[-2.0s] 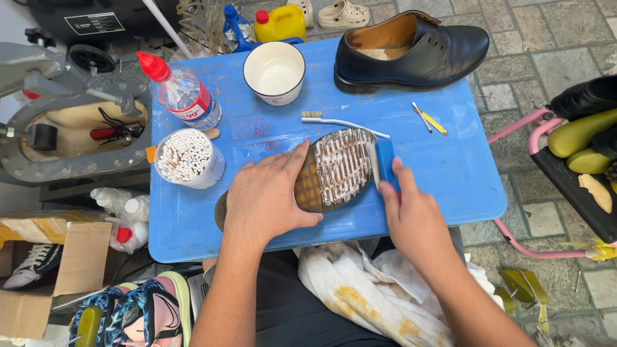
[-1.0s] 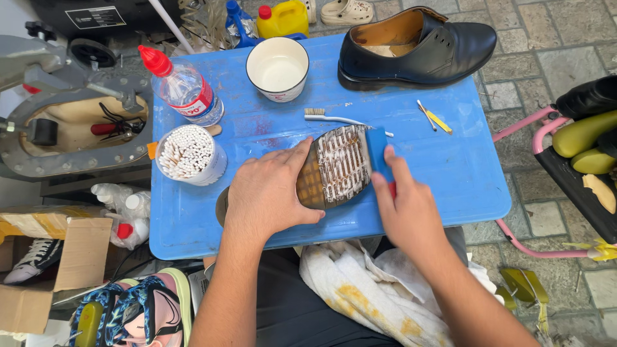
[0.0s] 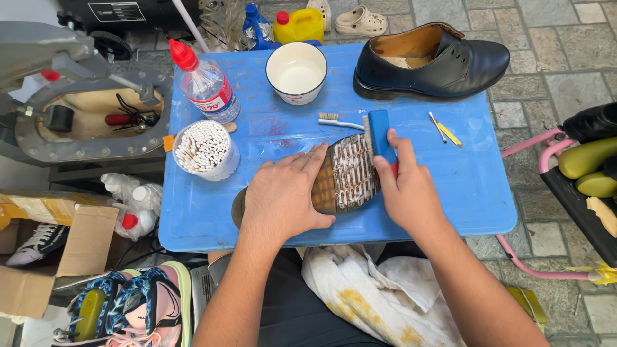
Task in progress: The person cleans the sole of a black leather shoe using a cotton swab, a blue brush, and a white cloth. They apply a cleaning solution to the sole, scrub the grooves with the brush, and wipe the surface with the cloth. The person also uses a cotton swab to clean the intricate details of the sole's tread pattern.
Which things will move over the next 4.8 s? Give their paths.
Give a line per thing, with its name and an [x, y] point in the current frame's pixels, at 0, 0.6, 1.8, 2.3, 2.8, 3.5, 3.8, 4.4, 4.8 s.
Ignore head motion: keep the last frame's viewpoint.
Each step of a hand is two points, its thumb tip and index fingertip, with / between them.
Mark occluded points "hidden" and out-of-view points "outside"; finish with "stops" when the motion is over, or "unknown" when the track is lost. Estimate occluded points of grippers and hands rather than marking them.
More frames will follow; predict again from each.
blue scrub brush with red handle: [384, 147] [375, 162] [361, 173] [353, 159] [347, 172] [360, 174] [360, 209] [357, 203] [357, 217]
right hand: [378, 159]/[391, 135] [371, 177]/[385, 148] [355, 191]/[370, 165] [345, 178]/[361, 150] [339, 189]/[354, 158] [350, 195]/[366, 169] [351, 226]/[364, 196] [349, 221]/[364, 192] [349, 236]/[364, 202]

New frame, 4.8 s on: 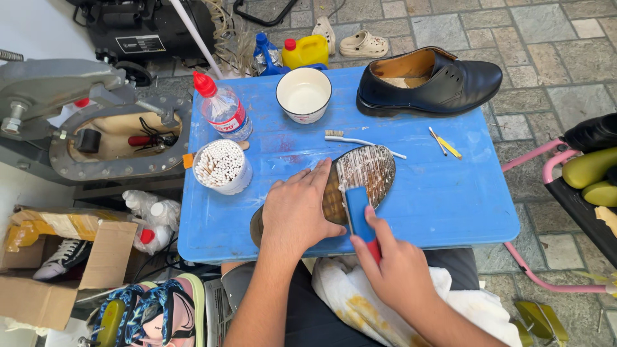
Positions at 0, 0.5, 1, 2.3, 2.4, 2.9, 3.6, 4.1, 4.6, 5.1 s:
blue scrub brush with red handle: [362, 224] [360, 203] [359, 193] [365, 225] [358, 202] [361, 216] [349, 172] [354, 186] [358, 198] [361, 221]
left hand: [337, 236]/[325, 155] [342, 238]/[325, 160] [341, 236]/[322, 163] [339, 230]/[320, 159] [339, 229]/[320, 159] [340, 228]/[320, 160] [335, 222]/[319, 159] [327, 179]/[321, 164] stops
right hand: [354, 242]/[369, 209] [352, 223]/[366, 190] [353, 210]/[367, 179] [357, 243]/[368, 209] [352, 218]/[364, 189] [353, 234]/[368, 202] [342, 186]/[356, 158] [347, 201]/[360, 174] [351, 213]/[366, 185] [351, 237]/[368, 210]

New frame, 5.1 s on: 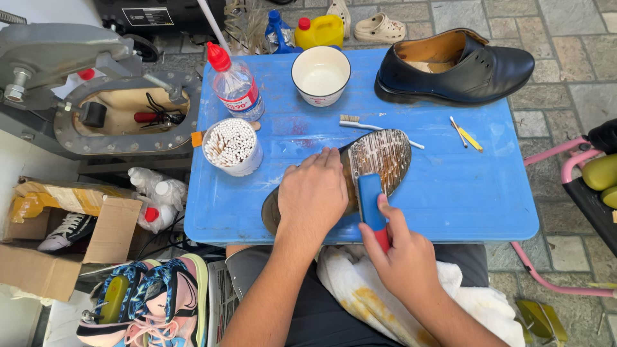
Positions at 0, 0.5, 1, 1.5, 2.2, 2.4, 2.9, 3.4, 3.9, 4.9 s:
blue scrub brush with red handle: [373, 212] [373, 217] [373, 207] [370, 176] [380, 215] [380, 187] [386, 211] [385, 215] [383, 181] [385, 148]
right hand: [362, 228]/[381, 201] [362, 234]/[382, 205] [363, 230]/[383, 197] [362, 198]/[378, 167] [372, 232]/[388, 198] [373, 205]/[388, 176] [376, 228]/[391, 199] [377, 232]/[392, 199] [377, 200]/[391, 169] [380, 161]/[391, 136]

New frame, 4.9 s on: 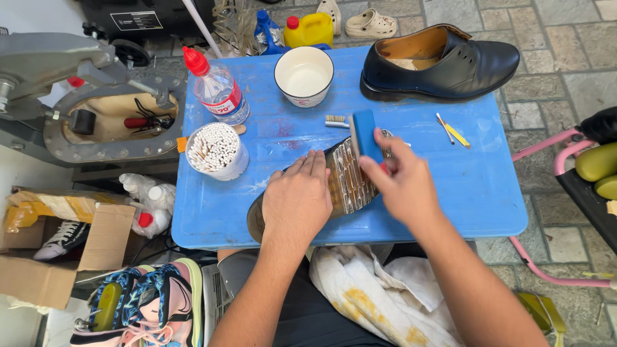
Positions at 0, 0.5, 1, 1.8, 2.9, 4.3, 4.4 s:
blue scrub brush with red handle: [370, 147] [380, 170] [388, 191] [383, 132] [396, 148] [464, 189] [464, 189]
black leather shoe with soapy brown sole: [323, 184] [325, 184] [324, 183] [323, 184] [326, 185] [333, 198] [332, 196]
left hand: [325, 172]/[318, 152] [327, 170]/[319, 152] [326, 171]/[320, 153] [325, 167]/[319, 152] [328, 172]/[322, 154] [352, 180]/[365, 156] [360, 171]/[373, 149]
right hand: [365, 161]/[376, 135] [372, 185]/[385, 157] [381, 209]/[394, 180] [373, 142]/[386, 118] [388, 158]/[401, 138] [473, 108]/[504, 41] [454, 101]/[493, 17]

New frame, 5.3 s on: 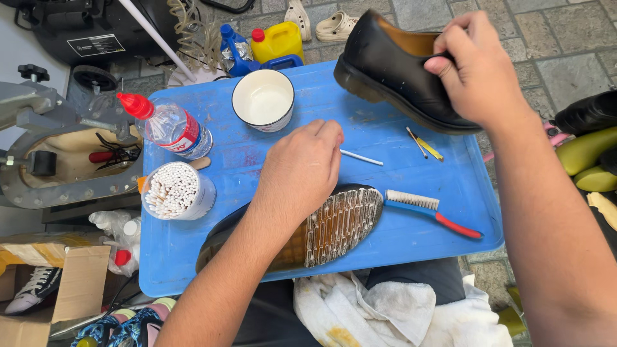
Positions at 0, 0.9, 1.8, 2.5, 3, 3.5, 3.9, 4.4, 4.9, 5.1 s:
black leather shoe with tan lining: [413, 77] [407, 193] [437, 109] [414, 79] [403, 77] [420, 39] [419, 36] [417, 41] [420, 48] [420, 48]
left hand: [338, 143]/[332, 142] [383, 175]/[338, 77] [345, 135]/[320, 97] [317, 151]/[284, 131] [321, 162]/[295, 153] [322, 167]/[301, 156] [318, 166]/[301, 156] [317, 168]/[301, 162] [304, 152]/[290, 151] [303, 154]/[288, 154]
right hand: [431, 66]/[443, 56] [389, 155]/[398, 153] [465, 45]/[468, 57] [420, 34]/[450, 43] [442, 77]/[435, 37] [422, 48]/[448, 34] [418, 51]/[439, 38] [438, 64]/[450, 39] [357, 254]/[348, 188] [353, 244]/[352, 191]

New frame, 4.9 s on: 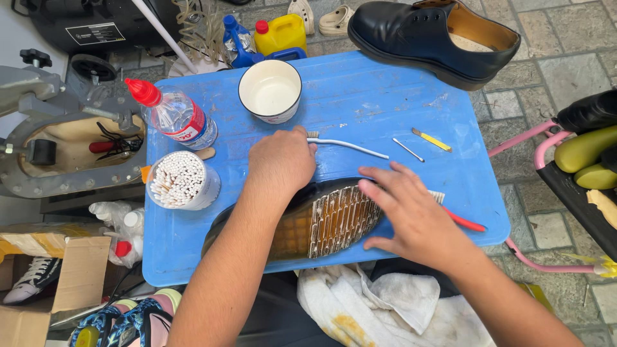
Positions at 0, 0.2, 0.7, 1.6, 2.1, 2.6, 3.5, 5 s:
blue scrub brush with red handle: [449, 212] [449, 212] [449, 212] [384, 189] [372, 187] [366, 199] [354, 209] [346, 188]
black leather shoe with soapy brown sole: [294, 223] [295, 224] [293, 221] [291, 212] [291, 211] [291, 212] [286, 214] [286, 207]
left hand: [312, 146]/[297, 146] [311, 149]/[296, 148] [310, 261]/[299, 172] [304, 247]/[281, 184] [303, 250]/[281, 182] [305, 249]/[281, 182] [303, 246]/[272, 179] [307, 240]/[269, 179]
right hand: [364, 247]/[359, 181] [361, 237]/[362, 183] [362, 227]/[358, 162] [388, 196]/[388, 167] [375, 194]/[382, 170] [369, 204]/[376, 181] [361, 211]/[366, 190] [358, 192]/[364, 172]

